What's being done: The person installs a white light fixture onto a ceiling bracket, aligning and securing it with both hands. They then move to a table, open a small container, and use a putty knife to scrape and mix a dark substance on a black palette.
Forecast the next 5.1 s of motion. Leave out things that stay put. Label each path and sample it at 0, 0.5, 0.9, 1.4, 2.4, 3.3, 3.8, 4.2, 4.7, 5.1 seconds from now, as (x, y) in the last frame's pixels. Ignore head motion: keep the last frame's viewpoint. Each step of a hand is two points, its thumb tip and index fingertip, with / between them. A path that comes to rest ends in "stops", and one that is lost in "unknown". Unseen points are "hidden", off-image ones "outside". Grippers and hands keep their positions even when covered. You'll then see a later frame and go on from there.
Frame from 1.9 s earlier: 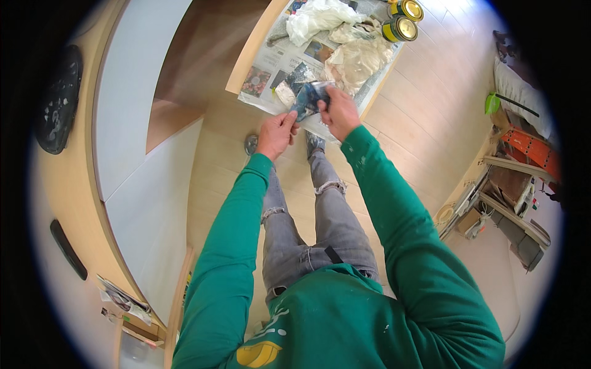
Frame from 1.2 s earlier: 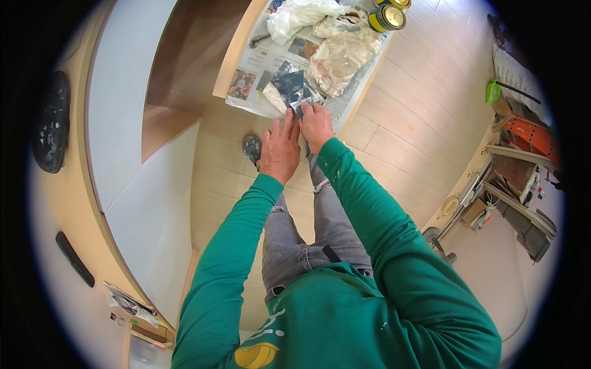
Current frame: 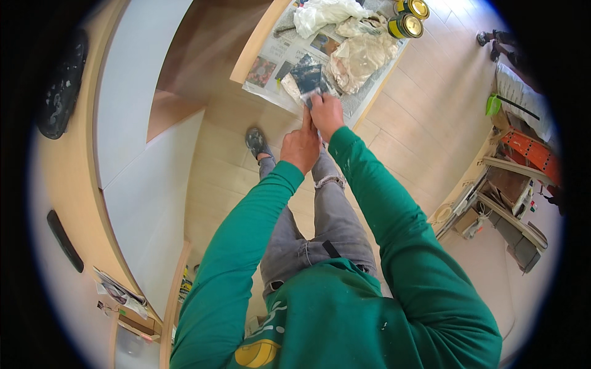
small dark scraper with whitish edge: (312, 99) (309, 87) (334, 83) (348, 119) (313, 97) (312, 94) (329, 72) (352, 114) (349, 125) (336, 113)
blue steel scraper blade: (309, 80) (309, 77) (309, 76) (299, 67) (304, 96) (305, 99) (308, 96) (313, 88) (313, 98) hidden
wide dark putty-stained scraper: (307, 65) (307, 65) (307, 65) (307, 65) (307, 65) (307, 65) (307, 65) (307, 65) (318, 79) (307, 89)
left hand: (317, 139)/(308, 108) (321, 140)/(313, 108) (318, 110)/(312, 87) (291, 71)/(286, 82) (310, 107)/(310, 118) (312, 110)/(312, 119) (308, 114)/(303, 120) (316, 117)/(314, 105) (309, 87)/(302, 77) (300, 105)/(299, 107)
right hand: (314, 95)/(314, 102) (314, 83)/(314, 90) (332, 93)/(335, 88) (349, 114)/(343, 122) (310, 91)/(314, 93) (316, 93)/(317, 101) (332, 66)/(325, 73) (356, 110)/(351, 118) (351, 122)/(344, 127) (335, 111)/(331, 118)

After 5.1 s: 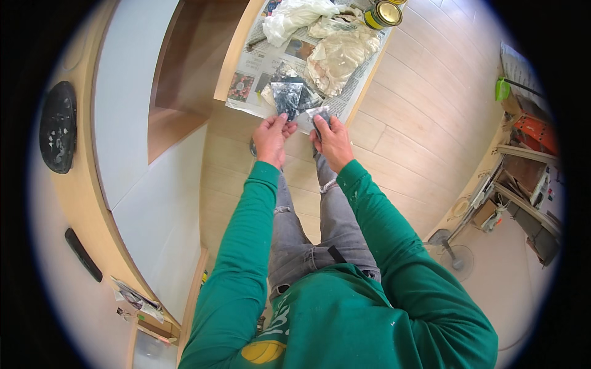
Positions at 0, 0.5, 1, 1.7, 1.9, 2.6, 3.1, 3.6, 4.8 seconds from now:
small dark scraper with whitish edge: (319, 118) (300, 94) (305, 107) (302, 91) (305, 88) (309, 113) (299, 100) (300, 89) (304, 80)
left hand: (284, 114)/(284, 116) (296, 114)/(300, 126) stops
right hand: (317, 117)/(315, 125) (304, 90)/(301, 102) (304, 103)/(307, 106) (307, 87)/(305, 95) (303, 92)/(304, 98) (312, 106)/(308, 115) (301, 99)/(305, 109) (301, 92)/(304, 101) (304, 87)/(303, 97)

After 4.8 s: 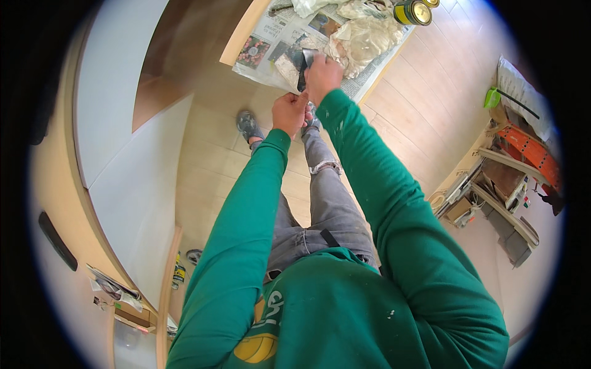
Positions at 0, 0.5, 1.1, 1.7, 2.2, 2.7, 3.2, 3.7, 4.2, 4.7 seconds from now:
small dark scraper with whitish edge: (310, 59) (338, 92) (337, 119) (332, 116) (307, 82) (311, 86) hidden hidden hidden hidden
blue steel scraper blade: hidden hidden (305, 66) (300, 61) (292, 85) (299, 80) (273, 103) (337, 123) (331, 137) (334, 120)
wide dark putty-stained scraper: (300, 67) (306, 71) (311, 69) (316, 68) stops
left hand: (302, 94)/(302, 107) (303, 94)/(288, 103) (310, 78)/(291, 61) (294, 60)/(293, 65) (297, 88)/(302, 102) (300, 88)/(303, 103) (270, 115)/(281, 123) (324, 105)/(320, 104) (314, 63)/(319, 50) (310, 65)/(287, 50)
right hand: (311, 65)/(306, 75) (345, 84)/(338, 95) (339, 114)/(332, 120) (334, 111)/(328, 118) (311, 78)/(304, 89) (317, 79)/(308, 91) (327, 74)/(330, 79) (333, 123)/(333, 127) (328, 136)/(325, 142) (332, 118)/(327, 121)

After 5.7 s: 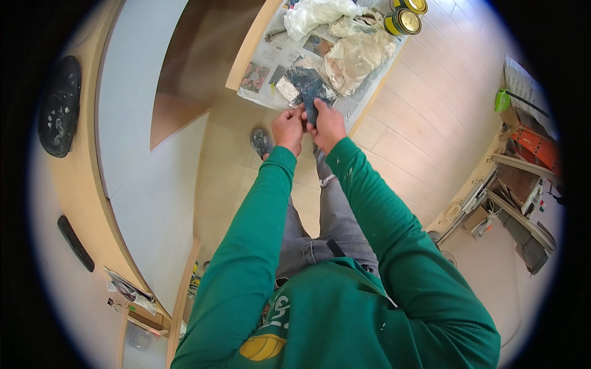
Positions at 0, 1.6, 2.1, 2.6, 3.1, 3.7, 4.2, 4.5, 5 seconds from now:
blue steel scraper blade: (314, 98) (316, 93) (311, 90) (305, 82) (313, 94) (312, 87) (314, 85) (315, 86) (350, 106)
left hand: (304, 104)/(305, 113) (318, 139)/(319, 110) (319, 140)/(322, 109) (321, 139)/(321, 107) (321, 136)/(323, 108) (320, 138)/(324, 109) (319, 136)/(322, 107) (320, 136)/(321, 106) (322, 101)/(305, 83)
right hand: (319, 94)/(312, 102) (318, 84)/(316, 91) (316, 85)/(314, 93) (312, 81)/(309, 89) (312, 90)/(315, 87) (316, 82)/(312, 88) (318, 80)/(313, 86) (321, 84)/(318, 91) (355, 97)/(346, 107)

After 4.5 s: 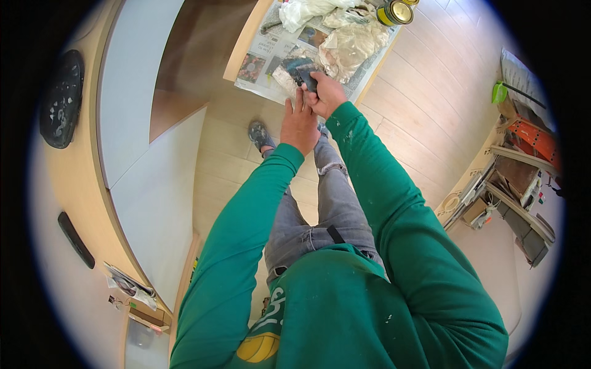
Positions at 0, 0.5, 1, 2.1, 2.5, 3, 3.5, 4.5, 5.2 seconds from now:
blue steel scraper blade: (307, 77) (342, 94) (342, 110) (308, 87) (310, 95) (309, 90) (301, 75) (304, 78) (323, 89)
wide dark putty-stained scraper: (298, 69) (304, 78) (303, 76) (302, 74) (301, 76) (300, 74) (300, 70) (300, 69) (304, 80)
left hand: (314, 125)/(315, 96) (315, 90)/(297, 73) (306, 85)/(292, 68) (318, 141)/(316, 112) (319, 144)/(316, 110) (319, 142)/(317, 107) (319, 145)/(315, 115) (316, 144)/(317, 109) (318, 145)/(319, 110)
right hand: (314, 74)/(310, 81) (346, 84)/(339, 95) (342, 103)/(335, 111) (311, 90)/(310, 95) (314, 89)/(311, 96) (312, 85)/(310, 92) (307, 77)/(303, 82) (306, 78)/(307, 84) (317, 79)/(320, 84)

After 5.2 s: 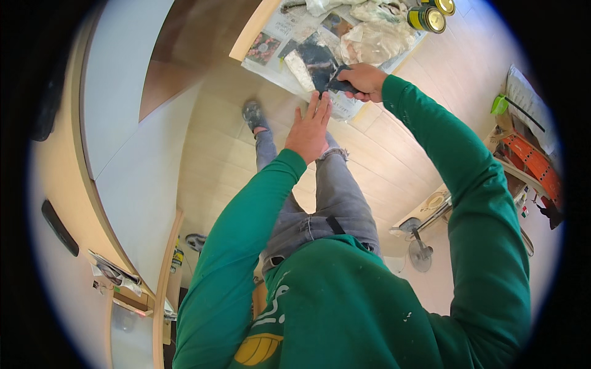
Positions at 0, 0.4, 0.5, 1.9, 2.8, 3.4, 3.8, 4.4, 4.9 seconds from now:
blue steel scraper blade: (340, 81) (322, 71) (320, 79) (330, 90) (320, 55) (334, 96) (316, 88) (319, 86) (327, 80)
right hand: (335, 70)/(336, 76) (323, 66)/(324, 72) (323, 75)/(324, 80) (332, 84)/(328, 91) (324, 52)/(317, 59) (338, 92)/(335, 99) (326, 84)/(321, 90) (331, 80)/(322, 86) (332, 77)/(327, 81)

